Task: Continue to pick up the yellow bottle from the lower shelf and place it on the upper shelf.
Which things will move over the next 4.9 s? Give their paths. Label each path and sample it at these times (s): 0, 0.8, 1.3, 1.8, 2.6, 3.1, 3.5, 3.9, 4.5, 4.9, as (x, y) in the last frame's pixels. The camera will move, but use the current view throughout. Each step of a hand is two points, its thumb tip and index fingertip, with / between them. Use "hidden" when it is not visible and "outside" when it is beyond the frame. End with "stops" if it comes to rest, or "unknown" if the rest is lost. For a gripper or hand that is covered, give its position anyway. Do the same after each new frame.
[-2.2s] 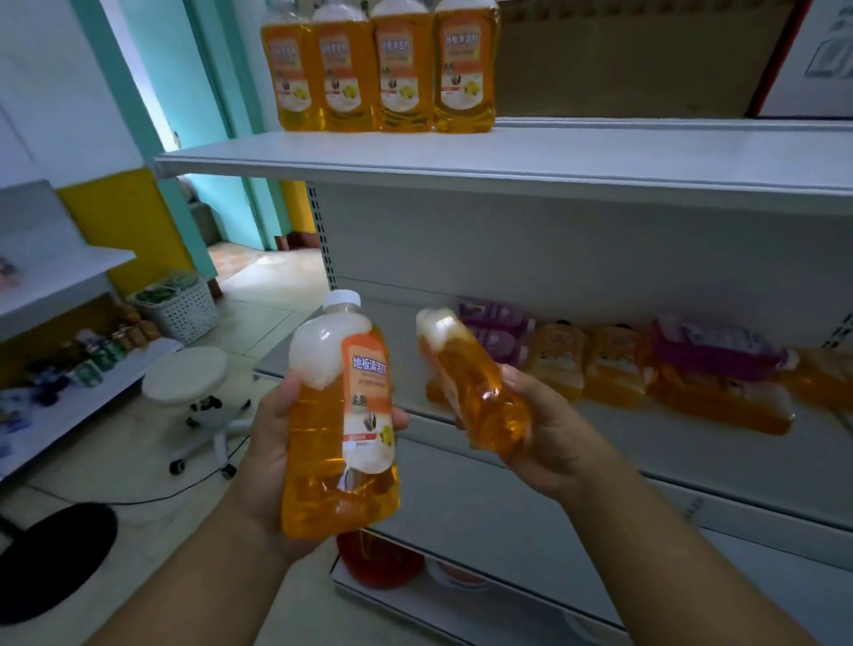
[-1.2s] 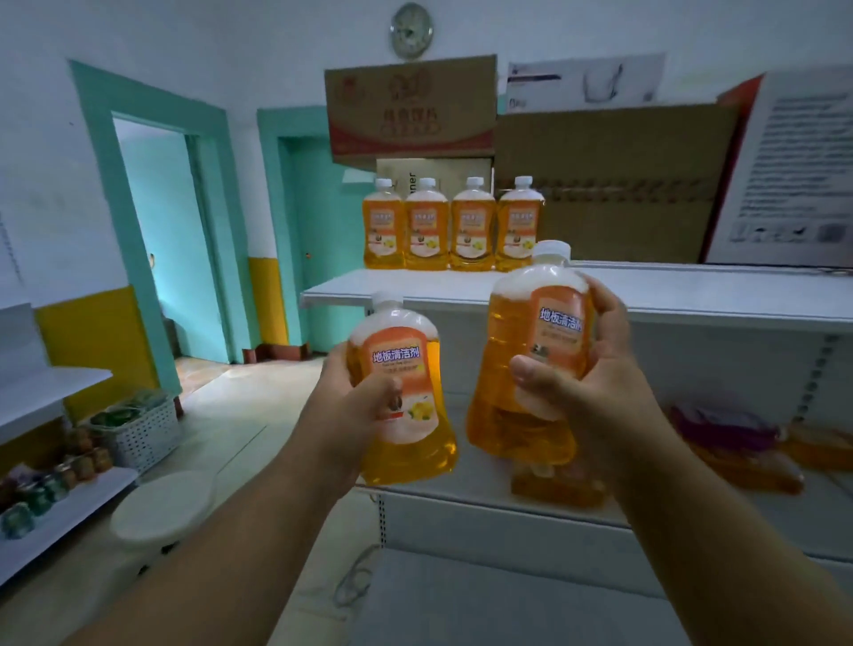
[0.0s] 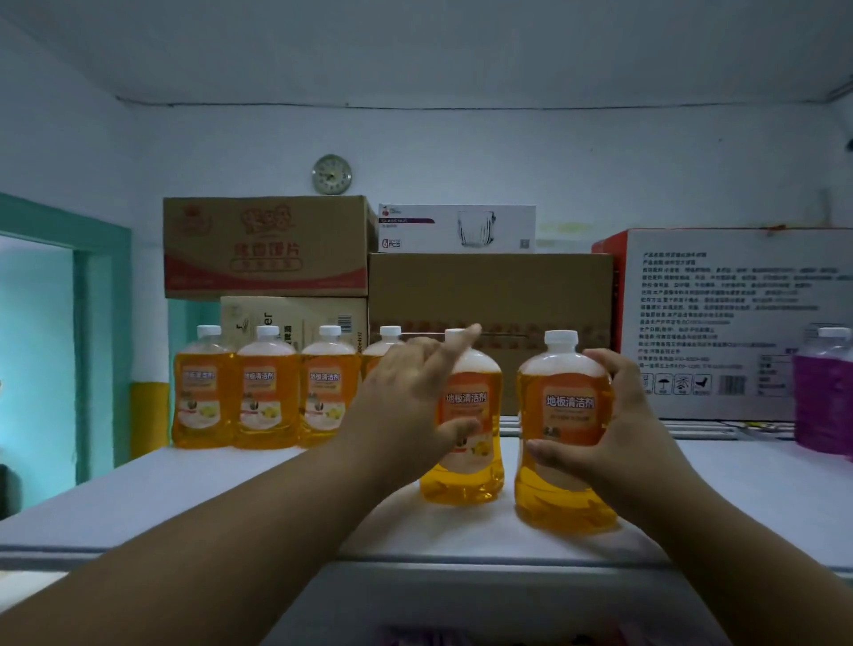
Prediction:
yellow bottle with white cap: (462, 420) (454, 391) stops
yellow bottle with white cap: (565, 433) (541, 411) (532, 404) (497, 406) (231, 403) (213, 394) (210, 394) (194, 397) stops
left hand: (481, 421)/(467, 322) (465, 386)/(469, 325) (463, 382)/(467, 319) (471, 495)/(456, 464) (165, 485)/(166, 455) (157, 483)/(156, 471) (153, 483)/(150, 474) (145, 475)/(160, 446) outside outside
right hand: (533, 456)/(582, 346) (511, 435)/(551, 343) (503, 421)/(537, 343) (478, 414)/(505, 347) (188, 411)/(226, 343) (173, 402)/(212, 342) (164, 402)/(212, 338) (116, 421)/(158, 344) outside outside

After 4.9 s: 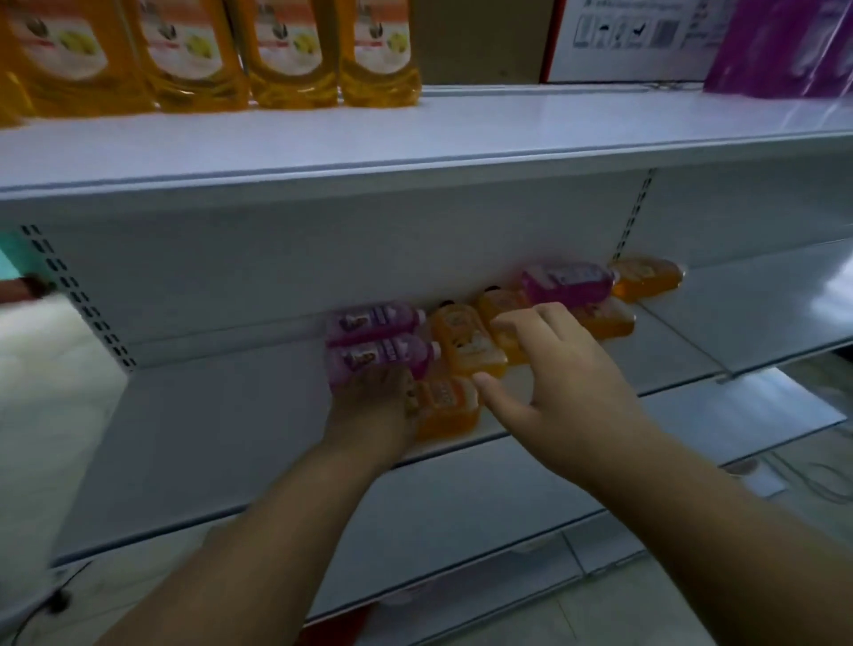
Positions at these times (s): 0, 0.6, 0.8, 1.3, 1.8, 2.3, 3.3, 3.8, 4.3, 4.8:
yellow bottle with white cap: (440, 408) (423, 406) (443, 401) (493, 462) (417, 603) hidden outside outside outside outside
yellow bottle with black cap: (465, 338) (465, 338) (481, 328) (498, 383) (481, 426) hidden outside outside outside outside
left hand: (421, 410)/(407, 394) (444, 423)/(402, 393) (467, 416)/(412, 386) (512, 465)/(415, 429) (454, 569)/(338, 484) unknown
right hand: (475, 374)/(488, 321) (485, 342)/(495, 310) (457, 357)/(472, 324) (446, 396)/(466, 338) (428, 434)/(475, 336) unknown

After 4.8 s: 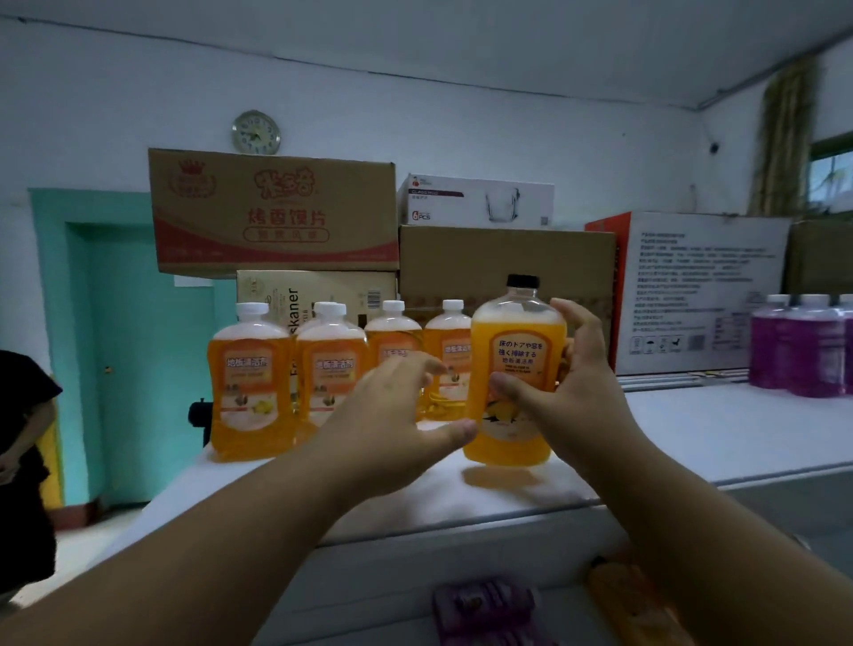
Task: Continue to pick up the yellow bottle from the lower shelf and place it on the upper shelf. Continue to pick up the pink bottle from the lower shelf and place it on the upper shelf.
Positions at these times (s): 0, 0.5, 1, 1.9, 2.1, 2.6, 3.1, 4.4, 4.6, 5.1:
yellow bottle with black cap: (514, 376) outside outside outside outside outside outside hidden hidden hidden
left hand: (477, 418)/(452, 364) outside outside outside outside outside outside outside outside (802, 611)/(751, 572)
right hand: (495, 381)/(549, 296) outside outside outside outside outside outside outside outside outside/(845, 525)

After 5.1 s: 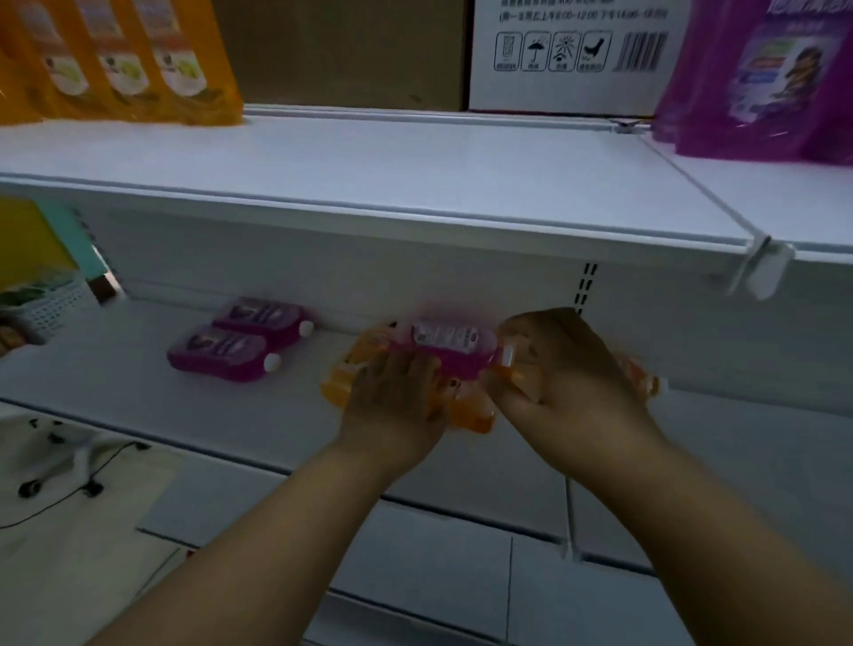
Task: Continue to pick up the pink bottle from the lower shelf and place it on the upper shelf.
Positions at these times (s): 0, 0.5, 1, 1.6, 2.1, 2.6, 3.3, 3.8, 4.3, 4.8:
pink bottle with white cap: (449, 345) (451, 345) (149, 389) outside outside outside (264, 519) hidden outside outside
pink bottle with white cap: (223, 353) (223, 353) (216, 353) (209, 352) (215, 385) (228, 388) outside hidden hidden hidden
left hand: (444, 403)/(429, 357) (445, 371)/(434, 326) (115, 371)/(200, 372) outside outside/(6, 348) outside/(23, 375) (226, 500)/(294, 462) unknown
right hand: (484, 374)/(496, 333) (441, 380)/(469, 350) (263, 356)/(283, 332) (197, 360)/(223, 345) (183, 360)/(211, 329) (197, 413)/(230, 365) outside/(468, 545) unknown

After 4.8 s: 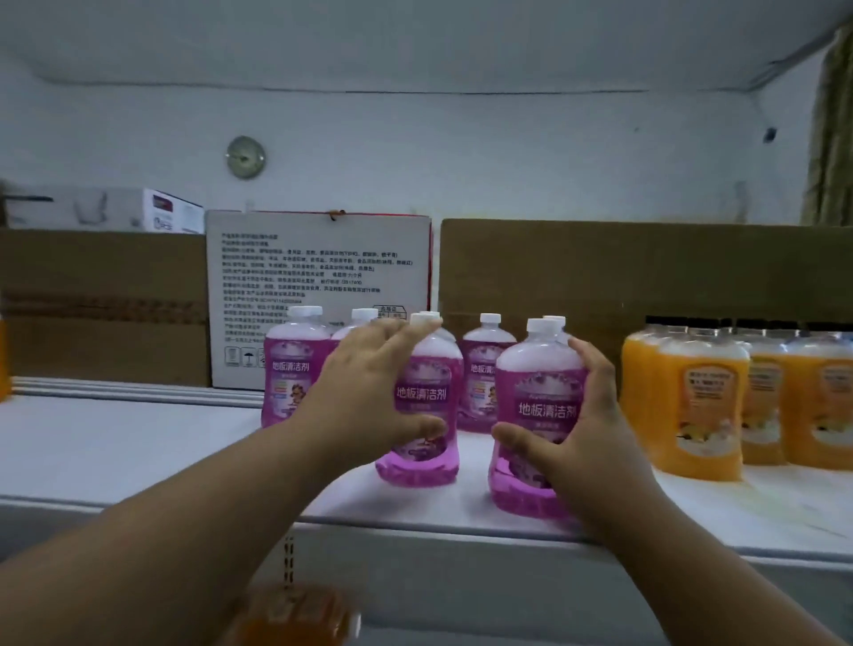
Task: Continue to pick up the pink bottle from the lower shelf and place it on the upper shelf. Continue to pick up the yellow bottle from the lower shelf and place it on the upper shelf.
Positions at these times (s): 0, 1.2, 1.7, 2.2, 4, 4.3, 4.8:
pink bottle with white cap: (421, 404) (425, 370) (425, 370) (425, 370) hidden hidden hidden
pink bottle with white cap: (538, 420) (513, 397) (489, 383) (485, 377) hidden hidden hidden
yellow bottle with black cap: (116, 619) (116, 619) (116, 619) (116, 619) (116, 619) (116, 619) (75, 639)
left hand: (447, 423)/(431, 311) (480, 436)/(461, 403) (478, 473)/(457, 455) (479, 468)/(454, 453) (126, 631)/outside outside outside
right hand: (498, 437)/(564, 334) (491, 419)/(527, 331) (471, 397)/(511, 324) (468, 391)/(497, 335) (138, 639)/(170, 585) (76, 629)/(101, 598) outside/(58, 613)

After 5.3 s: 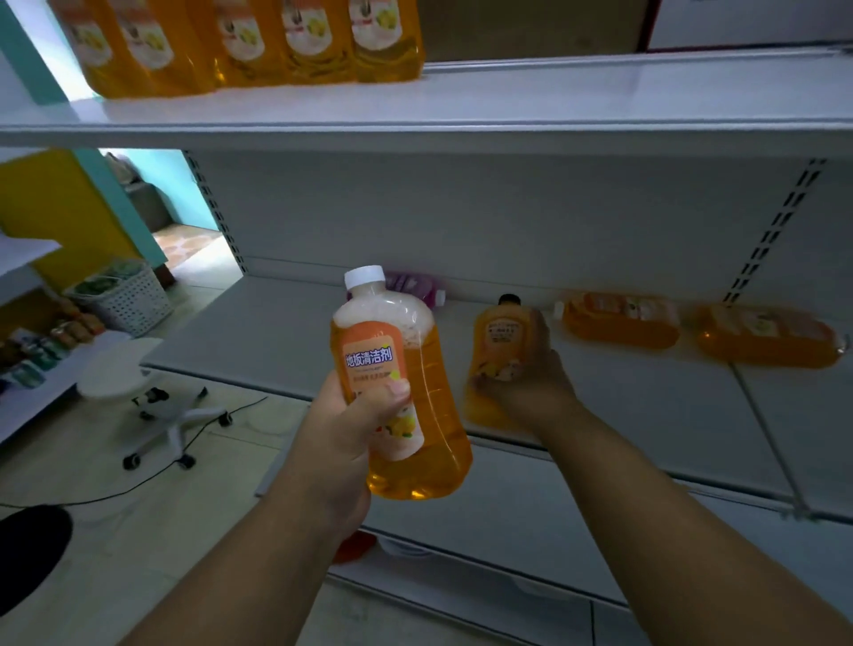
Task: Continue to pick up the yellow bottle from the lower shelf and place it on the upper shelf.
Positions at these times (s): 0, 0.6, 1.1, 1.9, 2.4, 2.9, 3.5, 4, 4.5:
yellow bottle with white cap: (397, 389) (350, 472) hidden outside outside outside outside hidden hidden
yellow bottle with black cap: (504, 365) (851, 554) hidden outside outside outside outside hidden hidden
left hand: (409, 399)/(406, 363) (411, 443)/(300, 350) outside (189, 4)/outside (220, 11)/outside (218, 1)/outside outside unknown
right hand: (470, 379)/(538, 305) (598, 600)/(806, 216) unknown

